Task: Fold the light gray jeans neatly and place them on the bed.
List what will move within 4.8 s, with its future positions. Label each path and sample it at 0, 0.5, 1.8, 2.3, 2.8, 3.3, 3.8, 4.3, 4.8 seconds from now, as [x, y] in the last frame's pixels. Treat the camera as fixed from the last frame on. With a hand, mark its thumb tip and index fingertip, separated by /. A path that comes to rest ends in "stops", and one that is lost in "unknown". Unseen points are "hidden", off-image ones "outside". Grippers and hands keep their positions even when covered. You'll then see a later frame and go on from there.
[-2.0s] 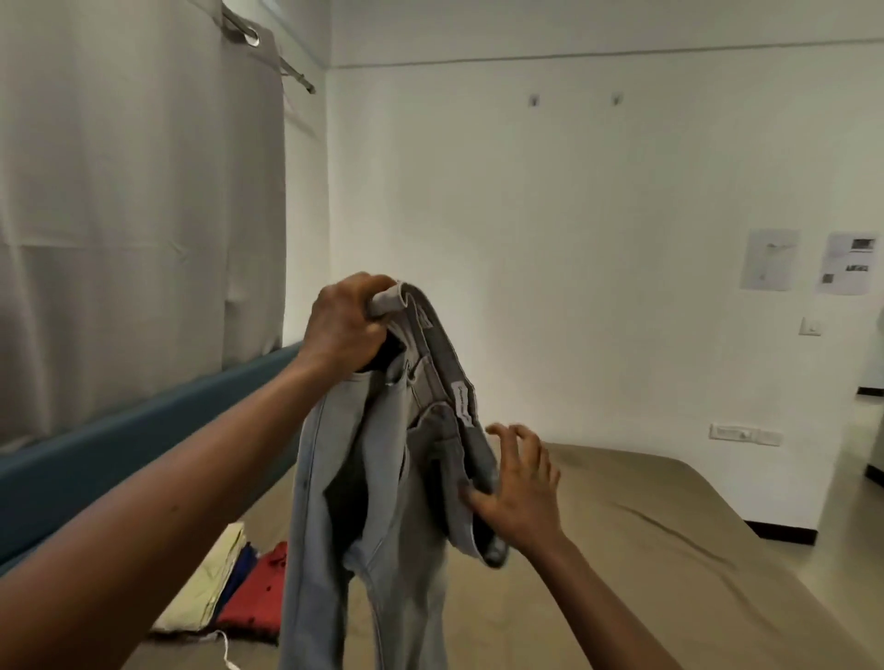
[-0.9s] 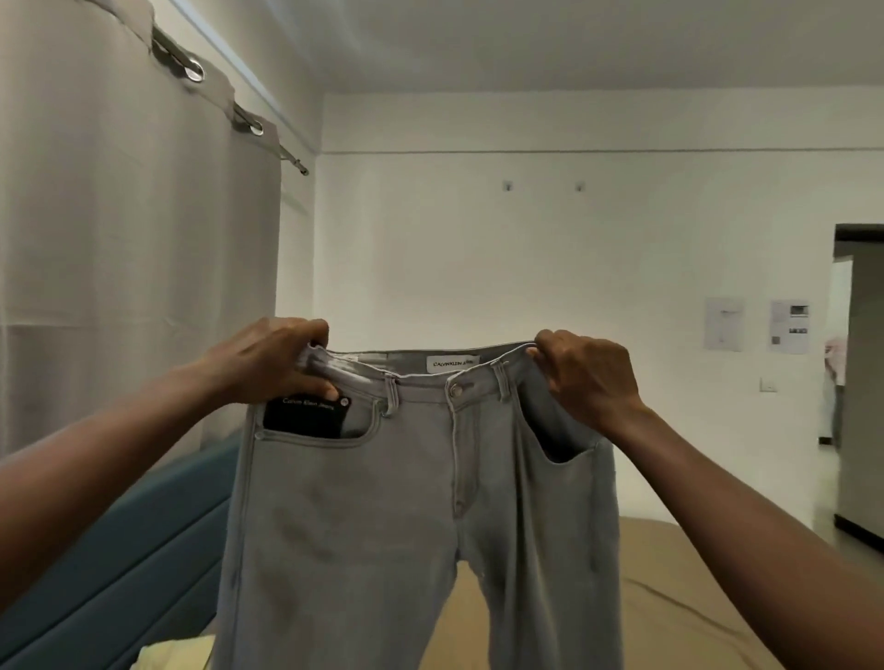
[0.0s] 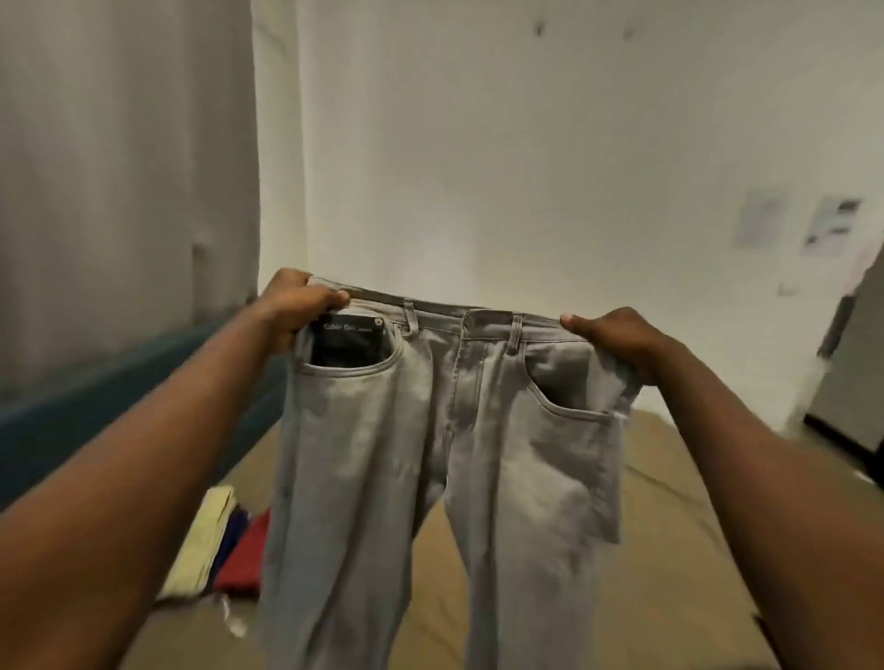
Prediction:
light gray jeans: [449, 456] outside outside [479, 636] [529, 427] [512, 406] [530, 441] [596, 402] [605, 407]
left hand: [348, 305]/[345, 307] [456, 649]/[439, 639] [484, 548]/[453, 532] [444, 439]/[465, 436] [480, 150]/[455, 176] [556, 105]/[543, 101] [412, 385]/[440, 474] [329, 345]/[364, 382] [497, 354]/[463, 393]
right hand: [559, 312]/[598, 340] [466, 663]/[482, 646] [542, 626]/[534, 602] [582, 456]/[578, 435] [676, 182]/[716, 130] [556, 66]/[543, 163] [524, 129]/[588, 196] [797, 49]/[794, 160] [707, 59]/[735, 156]

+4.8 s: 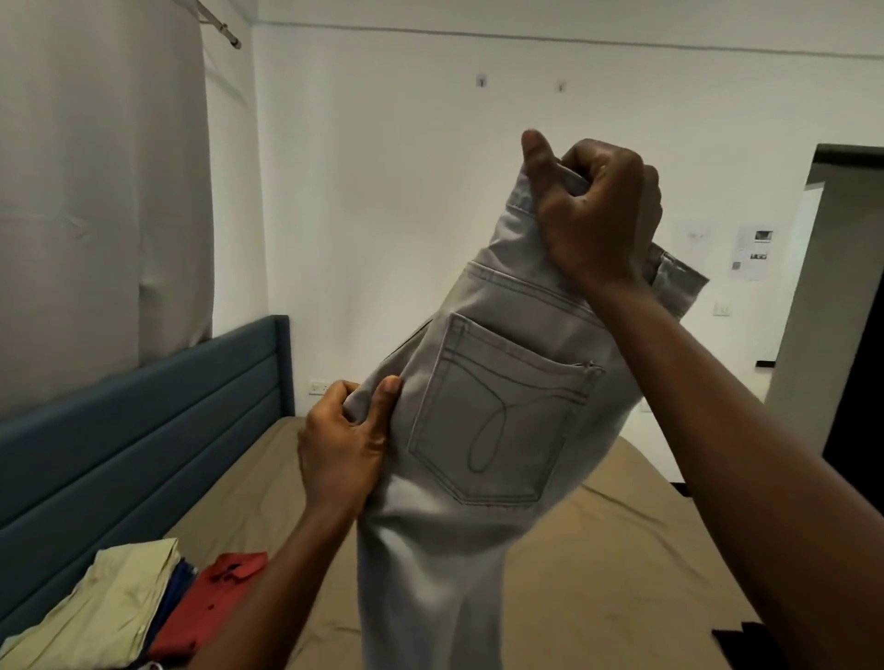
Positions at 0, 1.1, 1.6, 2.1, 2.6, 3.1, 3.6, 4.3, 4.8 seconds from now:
light gray jeans: [490, 421] [445, 530] [404, 608] outside outside outside outside outside outside
left hand: [396, 378]/[375, 418] [425, 378]/[434, 373] [375, 541]/[378, 533] [353, 665]/outside outside outside outside outside outside
right hand: [533, 129]/[574, 203] [550, 476]/[518, 464] [440, 557]/[442, 545] outside outside outside outside outside outside

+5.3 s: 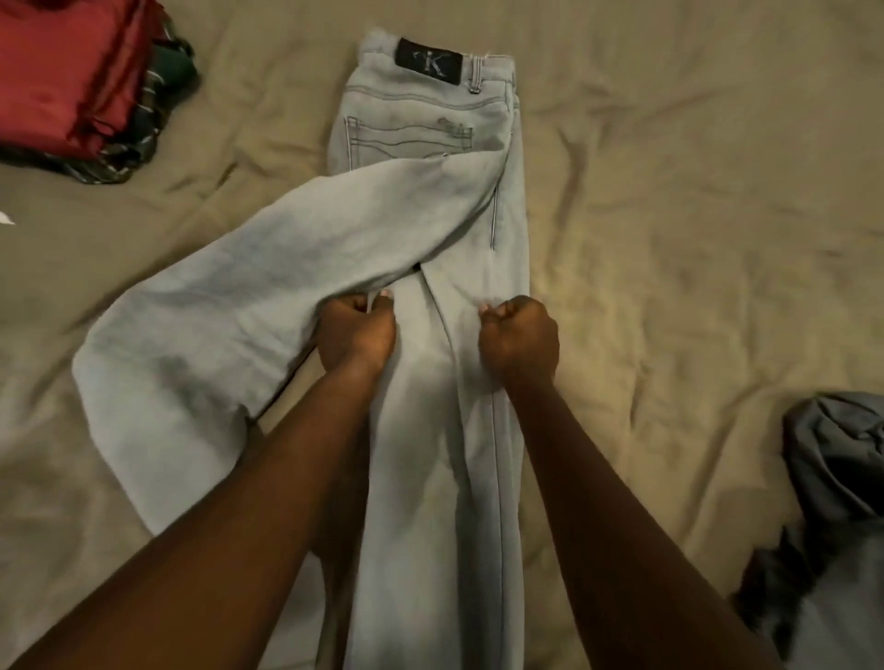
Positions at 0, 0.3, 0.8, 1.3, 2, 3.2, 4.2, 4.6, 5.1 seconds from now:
light gray jeans: [421, 325] [422, 300] [407, 293] [415, 312] [420, 339] [416, 332] [391, 371] [383, 426] [382, 434]
left hand: [382, 286]/[380, 324] [359, 291]/[361, 308] [349, 251]/[328, 253] [347, 316]/[340, 341] [388, 306]/[366, 331] [369, 238]/[346, 238] [356, 436]/[326, 455] [348, 655]/[323, 652] outside
right hand: [490, 301]/[496, 319] [533, 291]/[535, 311] [515, 231]/[518, 261] [522, 279]/[513, 320] [505, 337]/[526, 355] [503, 263]/[517, 276] [489, 485]/[498, 522] outside outside

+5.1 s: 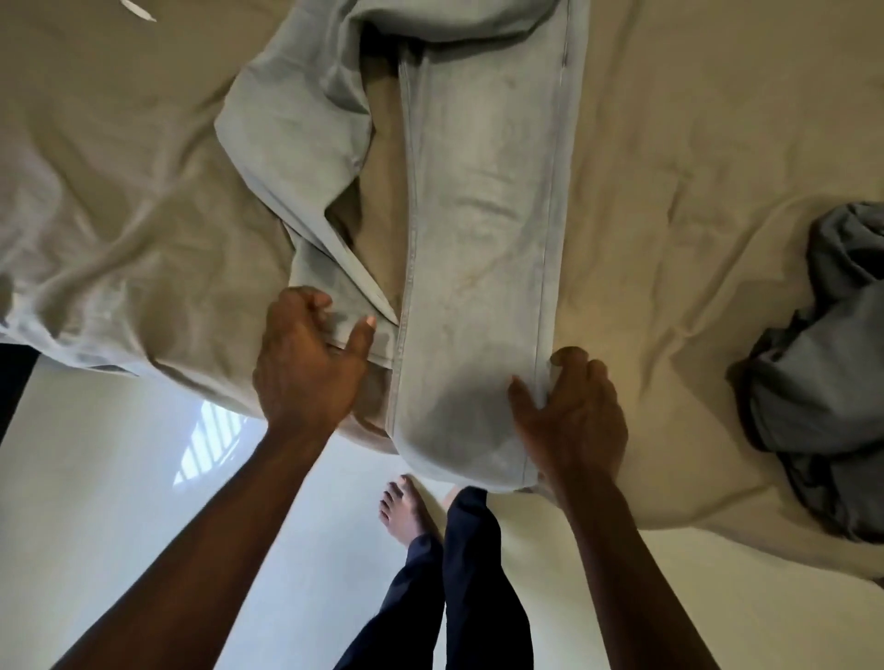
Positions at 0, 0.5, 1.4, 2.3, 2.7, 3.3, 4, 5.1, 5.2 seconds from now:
light gray jeans: [463, 207] [463, 207] [481, 236] [473, 278] [480, 214] [492, 193] [498, 211] [489, 217] [485, 233]
left hand: [375, 317]/[327, 303] [370, 219]/[363, 209] [406, 343]/[386, 311] [433, 396]/[430, 393] [445, 321]/[409, 333] [418, 53]/[396, 78] [414, 10]/[390, 40] [446, 348]/[404, 342] [416, 346]/[383, 345]
right hand: [513, 377]/[553, 367] [471, 247]/[451, 269] [554, 386]/[519, 383] [555, 466]/[531, 494] [566, 342]/[569, 379] [598, 40]/[592, 69] [583, 80]/[605, 106] [565, 364]/[566, 381] [557, 372]/[560, 383]

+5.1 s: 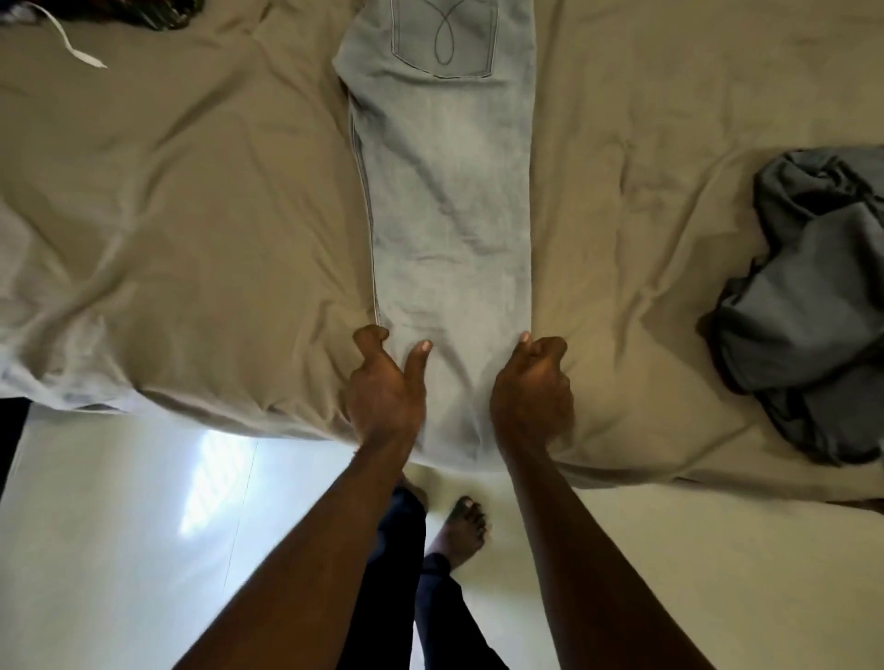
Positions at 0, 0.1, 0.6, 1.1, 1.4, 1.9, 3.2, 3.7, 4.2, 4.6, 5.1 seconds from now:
light gray jeans: [449, 207] [446, 226] [441, 244] [453, 155] [439, 26] [439, 53] outside outside outside outside outside
left hand: [420, 333]/[380, 334] [391, 336]/[360, 340] [401, 494]/[387, 447] [388, 288]/[355, 233] [395, 111]/outside [450, 121]/[433, 80] outside outside outside outside outside
right hand: [536, 332]/[541, 350] [530, 342]/[536, 353] [478, 467]/[500, 417] [502, 349]/[571, 252] [516, 83]/[579, 6] [466, 129]/[477, 87] outside outside outside outside outside

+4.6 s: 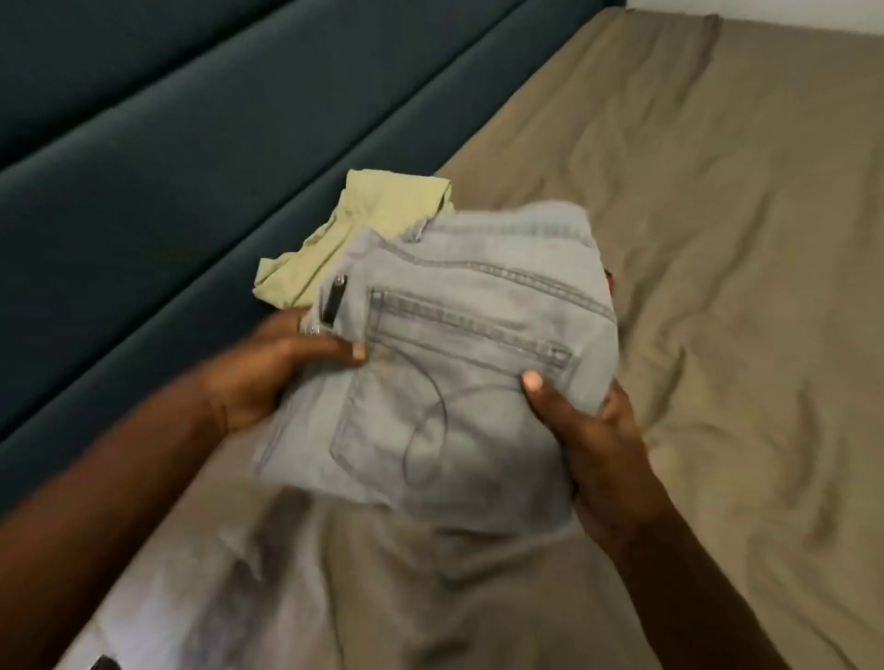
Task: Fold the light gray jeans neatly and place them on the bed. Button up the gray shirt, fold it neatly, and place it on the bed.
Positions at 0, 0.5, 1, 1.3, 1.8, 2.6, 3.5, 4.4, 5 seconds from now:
light gray jeans: [449, 373] [374, 244] stops
gray button-up shirt: outside outside outside outside outside outside outside [654, 558] [591, 618]
left hand: [369, 378]/[380, 332] [393, 248]/[375, 201] [413, 268]/[396, 228] [672, 618]/[667, 554] outside outside unknown
right hand: [529, 377]/[540, 333] [404, 263]/[436, 251] [455, 325]/[477, 310] [714, 656]/[718, 629] unknown

